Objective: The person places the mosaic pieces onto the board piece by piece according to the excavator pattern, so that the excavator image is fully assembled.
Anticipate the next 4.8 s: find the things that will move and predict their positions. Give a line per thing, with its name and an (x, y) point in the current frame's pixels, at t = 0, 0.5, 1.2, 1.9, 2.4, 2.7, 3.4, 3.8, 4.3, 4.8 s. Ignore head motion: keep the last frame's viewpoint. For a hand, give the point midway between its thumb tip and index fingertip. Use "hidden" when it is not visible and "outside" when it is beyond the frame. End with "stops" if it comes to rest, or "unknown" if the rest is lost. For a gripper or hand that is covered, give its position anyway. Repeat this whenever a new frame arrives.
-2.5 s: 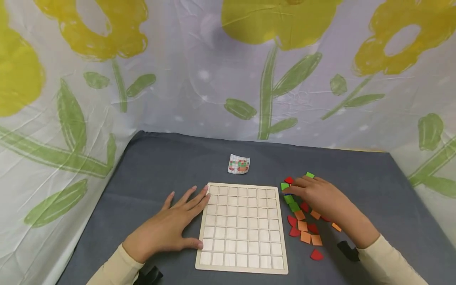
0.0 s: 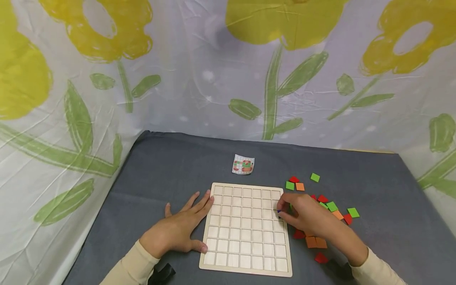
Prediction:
orange square tile: (305, 220) (305, 220) (305, 220) (305, 220) (305, 220) (305, 220) (306, 222) (306, 222) (303, 220) (284, 224)
right hand: (273, 212) (273, 213) (273, 215) (295, 202) (299, 220) (298, 221) (298, 221) (298, 221) (297, 221) (279, 224)

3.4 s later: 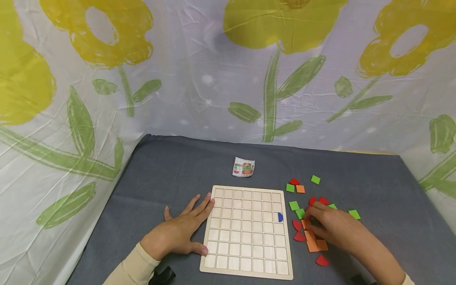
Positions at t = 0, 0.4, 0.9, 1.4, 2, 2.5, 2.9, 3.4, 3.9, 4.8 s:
orange square tile: (306, 224) (306, 224) (304, 223) (284, 226) (280, 227) stops
right hand: (298, 224) (298, 223) (297, 223) (280, 226) (274, 225) (273, 226) (272, 227) (283, 211) (286, 206) (286, 203)

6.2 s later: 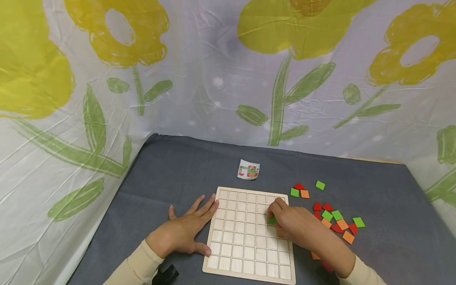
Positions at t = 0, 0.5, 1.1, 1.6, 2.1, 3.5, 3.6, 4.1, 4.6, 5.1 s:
green square tile: (305, 215) (305, 215) (305, 215) (305, 215) (307, 217) (277, 226) (275, 228) (272, 231) stops
right hand: (269, 218) (268, 220) (289, 209) (299, 216) (296, 219) (270, 226) stops

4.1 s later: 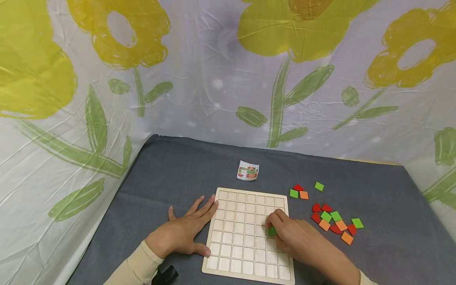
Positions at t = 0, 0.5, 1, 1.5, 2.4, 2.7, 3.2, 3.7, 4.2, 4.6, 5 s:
green square tile: (326, 216) (326, 216) (326, 216) (326, 216) (325, 214) (325, 213) (321, 211) (286, 215) (264, 225) (261, 226) (261, 230)
right hand: (267, 230) (266, 230) (268, 228) (310, 215) (319, 217) (317, 215) (314, 213) (280, 215) (259, 223) (256, 226) (255, 227)

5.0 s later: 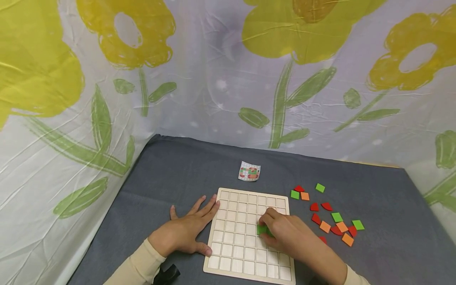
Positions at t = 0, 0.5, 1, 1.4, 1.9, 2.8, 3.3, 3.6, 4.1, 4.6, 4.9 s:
green square tile: (337, 217) (337, 217) (337, 217) (337, 217) (337, 217) (297, 210) (260, 220) (253, 226) (251, 229) stops
right hand: (256, 227) (255, 229) (282, 216) (320, 214) (328, 218) (291, 210) (255, 219) (248, 224) (246, 226) (249, 223) (263, 213)

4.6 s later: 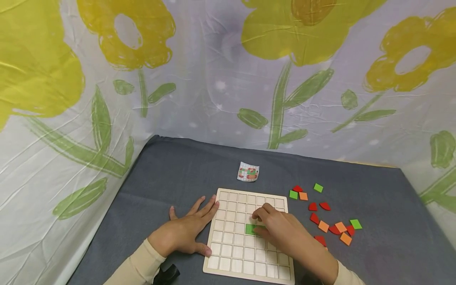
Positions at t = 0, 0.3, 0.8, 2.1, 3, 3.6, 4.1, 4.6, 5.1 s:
green square tile: (294, 195) (294, 195) (293, 195) (293, 198) (252, 217) stops
right hand: (249, 223) (262, 213) (288, 199) (285, 196) (247, 213) (246, 216) (246, 216) (295, 202) (305, 208)

